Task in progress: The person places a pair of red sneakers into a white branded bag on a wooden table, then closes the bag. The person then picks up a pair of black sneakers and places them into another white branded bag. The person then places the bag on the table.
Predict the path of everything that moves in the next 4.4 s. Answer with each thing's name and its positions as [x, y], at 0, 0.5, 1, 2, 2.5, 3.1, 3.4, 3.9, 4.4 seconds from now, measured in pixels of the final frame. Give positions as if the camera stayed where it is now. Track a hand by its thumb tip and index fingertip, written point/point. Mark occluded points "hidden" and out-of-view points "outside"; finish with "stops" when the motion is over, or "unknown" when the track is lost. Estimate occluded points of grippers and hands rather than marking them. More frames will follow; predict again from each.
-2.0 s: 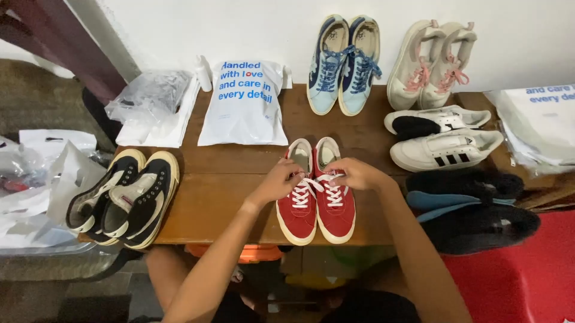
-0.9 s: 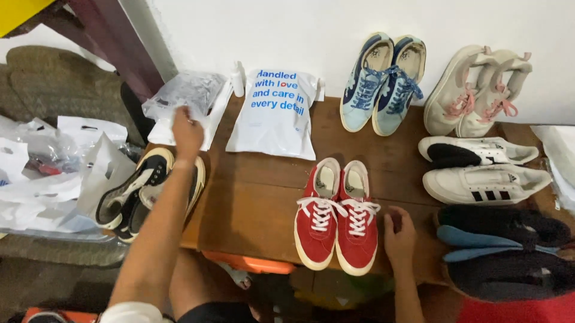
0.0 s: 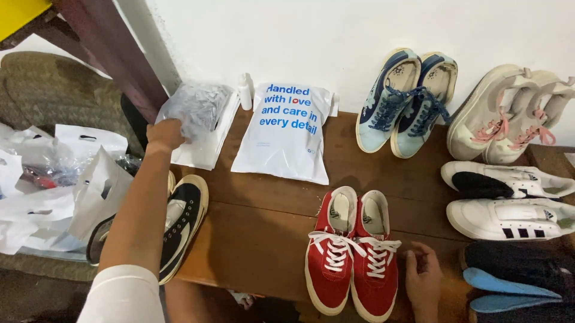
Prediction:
small white sachet: hidden hidden hidden [346, 286] [325, 284] [345, 208] [343, 215] stops
small white sachet: hidden hidden hidden [352, 276] [386, 222] [374, 212] stops
left hand: [186, 139]/[178, 133] [169, 134]/[177, 137] [163, 123]/[162, 120] [351, 294]/[353, 277] [331, 288]/[332, 285] [349, 224]/[355, 219] [322, 222]/[332, 219] [252, 128]/[258, 123] [252, 98]/[252, 90]
right hand: [411, 253]/[412, 245] [409, 254]/[410, 246] [412, 251]/[413, 242] [359, 289]/[353, 278] [393, 232]/[393, 217] [416, 277]/[414, 265] [417, 277]/[412, 266] [412, 273]/[412, 264] [405, 280]/[407, 273]

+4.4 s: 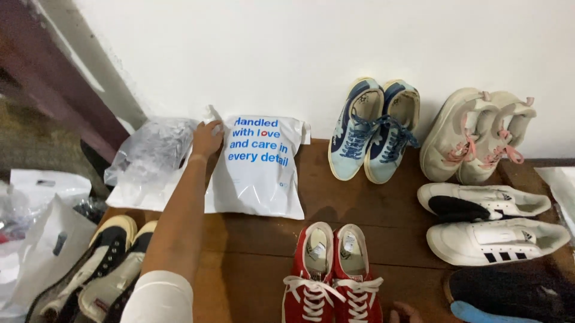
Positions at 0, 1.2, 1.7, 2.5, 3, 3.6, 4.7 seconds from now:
small white spray bottle: [212, 120] outside [429, 273] [462, 262] [373, 312] [372, 275] [224, 246]
left hand: [221, 130]/[221, 121] [239, 301]/[237, 284] [237, 292]/[223, 274] [240, 294]/[247, 291] [240, 292]/[247, 291] [241, 294]/[248, 292] [235, 263]/[220, 242]
right hand: [393, 311]/[394, 303] outside/[352, 315] [395, 263]/[489, 222] [499, 269]/[506, 244] [364, 304]/[353, 246] [375, 276]/[360, 237] [364, 307]/[378, 276]

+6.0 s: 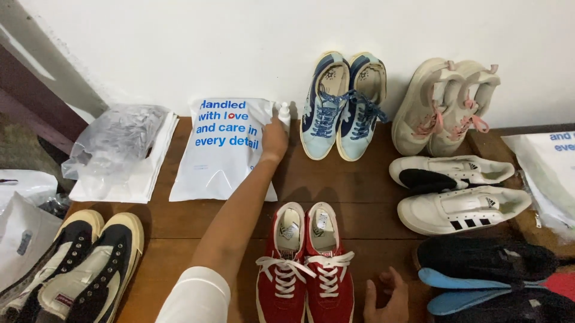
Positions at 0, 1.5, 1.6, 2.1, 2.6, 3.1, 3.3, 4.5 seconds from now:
left hand: [277, 130]/[272, 106] [128, 174]/[139, 165] [143, 173]/[138, 161] [105, 199]/[72, 180] [123, 184]/[82, 163] [111, 180]/[89, 162] [114, 178]/[93, 159] [129, 193]/[99, 169]
right hand: [369, 281]/[392, 267] [392, 275]/[400, 266] [301, 280]/[313, 253] [153, 179]/[155, 169] [150, 159]/[160, 146] [151, 153]/[149, 153] [147, 156]/[151, 152] [139, 153]/[151, 143]

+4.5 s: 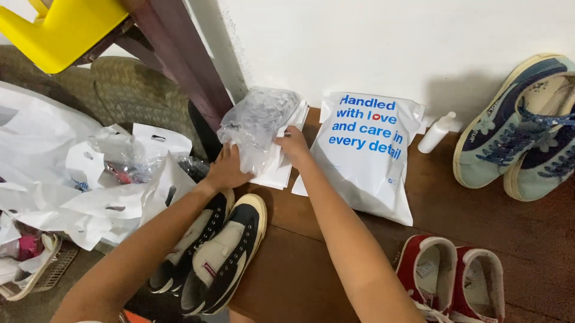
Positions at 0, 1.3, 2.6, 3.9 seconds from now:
white branded bag with handle: [279, 148] [283, 146] [284, 142] [291, 135]
left hand: [256, 174]/[235, 146] [263, 176]/[252, 157] [264, 171]/[241, 158] [266, 173]/[244, 154]
right hand: [272, 138]/[280, 129] [279, 139]/[289, 125] [290, 130]/[297, 114] [308, 130]/[313, 114]

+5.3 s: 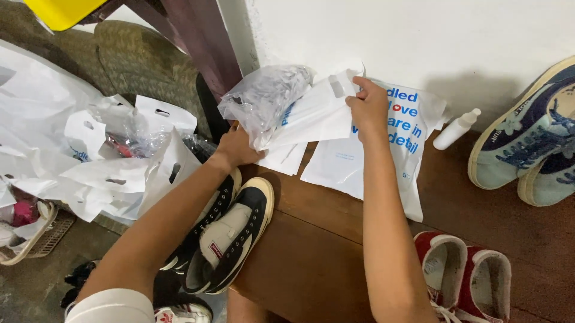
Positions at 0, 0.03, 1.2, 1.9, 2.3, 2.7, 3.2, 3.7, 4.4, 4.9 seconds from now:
white branded bag with handle: [313, 112] [314, 113] [349, 101] [373, 166] [370, 192] [377, 193] stops
clear plastic bag of sachets: [263, 100] [263, 100] [263, 100] [263, 100] [263, 100] [263, 100] [269, 91] [265, 70] [278, 45] [267, 71]
left hand: [265, 152]/[253, 124] [265, 152]/[252, 125] [267, 155]/[253, 124] [271, 163]/[253, 124] [268, 177]/[255, 147] [259, 159]/[253, 135] [260, 94]/[246, 95] [252, 67]/[250, 64] [247, 12]/[250, 16] [250, 65]/[249, 73]
right hand: [351, 97]/[358, 80] [351, 97]/[358, 80] [405, 63]/[402, 45] [434, 180]/[417, 169] [439, 198]/[441, 170] [296, 109]/[312, 96] [287, 124]/[298, 110] [279, 125]/[314, 102] [290, 108]/[297, 104] [282, 118]/[287, 117]

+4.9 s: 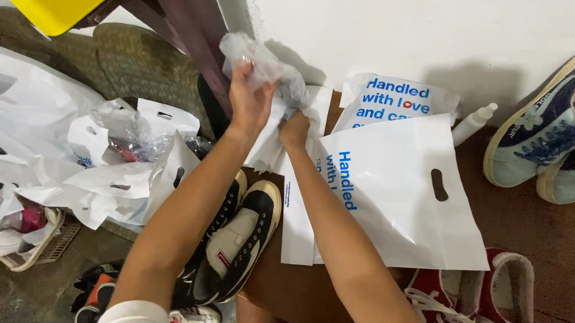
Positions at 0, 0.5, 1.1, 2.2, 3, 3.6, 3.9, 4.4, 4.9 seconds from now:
pair of red sneakers: [476, 294] [476, 294] [476, 294] [476, 294] [476, 294] [476, 294] [476, 294] [453, 316] outside
white branded bag with handle: [386, 196] [386, 196] [386, 196] [378, 200] [321, 276] [323, 280] [321, 277] [321, 267] [340, 278]
clear plastic bag of sachets: [268, 72] [268, 121] [271, 114] [267, 129] stops
left hand: [250, 66]/[249, 74] [266, 142]/[257, 143] [251, 119]/[228, 115] [296, 201]/[301, 168] outside/[405, 270] [369, 315]/[386, 295] outside/[393, 305] outside/[382, 300] outside/[428, 320]
right hand: [285, 119]/[290, 117] [295, 103]/[292, 120] [274, 119]/[298, 105] [459, 201]/[486, 162] [426, 297]/[467, 247] [486, 297]/[478, 275] [514, 285]/[482, 272] [471, 267]/[470, 274] outside

